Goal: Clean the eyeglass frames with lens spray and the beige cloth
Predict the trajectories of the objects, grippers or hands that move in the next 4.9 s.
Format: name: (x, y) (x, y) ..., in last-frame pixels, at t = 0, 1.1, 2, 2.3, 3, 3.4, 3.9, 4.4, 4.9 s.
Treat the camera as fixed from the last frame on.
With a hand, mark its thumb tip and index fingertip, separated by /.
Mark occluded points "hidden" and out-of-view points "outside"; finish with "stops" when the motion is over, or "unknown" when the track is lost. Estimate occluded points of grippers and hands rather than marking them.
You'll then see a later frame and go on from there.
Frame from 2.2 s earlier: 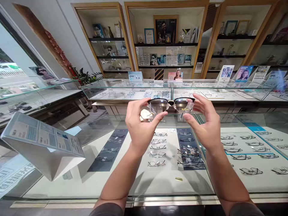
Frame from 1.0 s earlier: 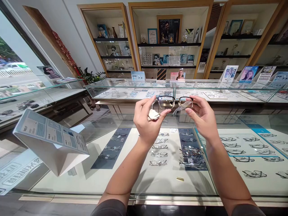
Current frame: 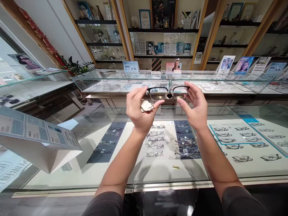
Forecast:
black browline eyeglasses: (168, 93) (167, 95) (163, 91) (167, 95) (168, 94) (169, 94) (167, 96) (165, 103) (168, 105)
beige cleaning cloth: (147, 106) (146, 104) (139, 99) (142, 104) (145, 102) (146, 101) (143, 101) (154, 110) (152, 109)
left hand: (163, 102)/(146, 88) (164, 101)/(149, 93) (156, 98)/(143, 85) (159, 104)/(143, 88) (162, 103)/(148, 87) (163, 102)/(151, 85) (161, 103)/(149, 86) (169, 111)/(166, 95) (171, 118)/(164, 97)
right hand: (179, 100)/(185, 82) (178, 100)/(180, 86) (184, 99)/(187, 84) (191, 94)/(187, 87) (192, 94)/(188, 88) (192, 95)/(186, 90) (194, 93)/(188, 86) (177, 107)/(175, 109) (176, 109)/(175, 112)

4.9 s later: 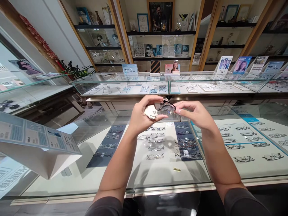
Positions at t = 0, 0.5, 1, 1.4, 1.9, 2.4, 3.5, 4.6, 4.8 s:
black browline eyeglasses: (166, 108) (175, 106) (187, 141) (194, 127) (193, 133) hidden hidden hidden hidden
thin metal-rimmed eyeglasses: hidden hidden hidden hidden hidden (165, 135) (174, 121) (170, 105) (167, 103)
beige cleaning cloth: (151, 112) (159, 122) (176, 152) (186, 129) hidden hidden (160, 123) (156, 111) (154, 110)
left hand: (170, 121)/(162, 100) (174, 119)/(169, 121) (190, 144)/(186, 142) (187, 133)/(186, 131) (190, 137)/(188, 132) (167, 134)/(166, 131) (173, 125)/(170, 126) (172, 107)/(169, 110) (168, 105)/(165, 109)
right hand: (175, 111)/(174, 114) (184, 112)/(181, 114) (189, 149)/(184, 140) (214, 159)/(211, 153) (214, 160)/(209, 156) (215, 161)/(212, 157) (193, 136)/(189, 133) (173, 112)/(174, 115) (180, 107)/(181, 111)

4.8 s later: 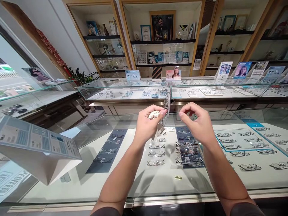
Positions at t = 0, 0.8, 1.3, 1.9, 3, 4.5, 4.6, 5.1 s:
thin metal-rimmed eyeglasses: (167, 108) (169, 111) (162, 114) (159, 113) (183, 107) (184, 107) (182, 108) (162, 120)
beige cleaning cloth: (154, 115) (154, 119) (150, 117) (146, 115) (160, 125) (158, 144) stops
small white lens spray bottle: (146, 119) (146, 119) (146, 119) (146, 119) (146, 119) (148, 107) (146, 109) (152, 116)
left hand: (168, 111)/(165, 114) (170, 115)/(167, 119) (164, 110)/(162, 114) (160, 107)/(159, 110) (165, 124)/(167, 127) (149, 103)/(152, 100) (141, 97)/(150, 110) (151, 105)/(154, 123)
right hand: (180, 113)/(181, 117) (178, 116)/(176, 117) (179, 113)/(176, 114) (176, 116)/(173, 116) (180, 115)/(175, 112) (185, 115)/(177, 113) (182, 115)/(175, 115) (164, 125)/(156, 126)

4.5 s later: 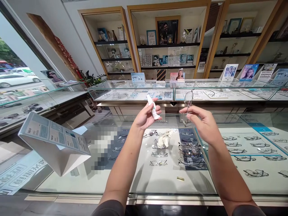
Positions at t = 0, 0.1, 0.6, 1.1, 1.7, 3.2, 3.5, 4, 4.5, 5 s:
thin metal-rimmed eyeglasses: (187, 108) (185, 109) (166, 120) (164, 122) (173, 114) (175, 112) (176, 111) (178, 109) stops
beige cleaning cloth: (164, 140) (164, 140) (164, 140) (164, 140) (164, 140) (164, 140) (164, 140) (164, 140) (164, 140) (168, 122)
small white lens spray bottle: (153, 107) (151, 109) (156, 115) (156, 117) (156, 117) (152, 119) stops
left hand: (154, 103)/(157, 101) (147, 98)/(155, 110) (156, 106)/(158, 122) (159, 108)/(158, 121) (167, 111)/(161, 124) (153, 124)/(153, 120) (152, 125)/(152, 120) (161, 124)/(162, 124) (170, 131)/(168, 129) (170, 115)/(170, 115)
right hand: (187, 115)/(180, 114) (185, 115)/(178, 115) (168, 124)/(161, 125) (166, 128)/(159, 129) (175, 117)/(168, 116) (176, 115)/(170, 114) (176, 115)/(169, 114) (178, 115)/(172, 114) stops

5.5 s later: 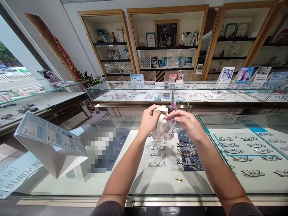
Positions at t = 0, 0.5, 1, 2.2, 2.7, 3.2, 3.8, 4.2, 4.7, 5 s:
thin metal-rimmed eyeglasses: (174, 115) (167, 118) (168, 118) (169, 119) (169, 120) (169, 119) (165, 120) (168, 120) (170, 119) (166, 121)
beige cleaning cloth: (161, 121) hidden (154, 113) hidden hidden hidden hidden hidden hidden hidden
left hand: (162, 110)/(163, 112) (158, 106)/(155, 115) (160, 107)/(160, 109) (169, 109)/(166, 112) (170, 111)/(167, 116) (168, 111)/(169, 116) (166, 110)/(165, 115) (173, 117)/(166, 117) (168, 114)/(168, 114) (167, 110)/(164, 116)
right hand: (175, 118)/(168, 118) (169, 124)/(162, 126) (170, 120)/(163, 123) (167, 119)/(163, 125) (168, 119)/(164, 126) (171, 118)/(168, 125) (168, 123)/(165, 132) (171, 122)/(167, 129) (173, 119)/(170, 127) (168, 123)/(166, 132)

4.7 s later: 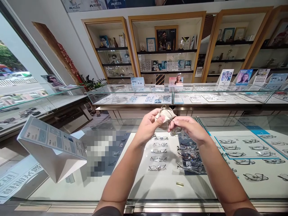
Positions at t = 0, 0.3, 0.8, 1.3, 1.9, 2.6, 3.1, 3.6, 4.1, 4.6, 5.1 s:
thin metal-rimmed eyeglasses: (169, 122) (166, 123) (173, 118) (175, 111) (175, 111) (173, 110) (172, 109) (173, 111) stops
beige cleaning cloth: (166, 118) (163, 119) (164, 117) (170, 122) (171, 120) (169, 119) (168, 120) (168, 121) (171, 122) (170, 125) (170, 125)
left hand: (168, 117)/(167, 117) (166, 113)/(163, 119) (161, 109)/(166, 109) (171, 115)/(176, 118) (173, 118)/(175, 121) (175, 117)/(174, 118) (174, 117)/(173, 119) (170, 114)/(171, 120) (177, 122)/(175, 121) (171, 116)/(171, 125) (178, 123)/(176, 120)
right hand: (173, 122)/(170, 130) (167, 126)/(166, 135) (178, 112)/(174, 116) (176, 112)/(171, 113) (176, 112)/(171, 114) (174, 115)/(168, 109) (173, 115)/(166, 108) (172, 117)/(164, 110) (176, 112)/(169, 112) (173, 117)/(166, 113) (174, 115)/(168, 114)

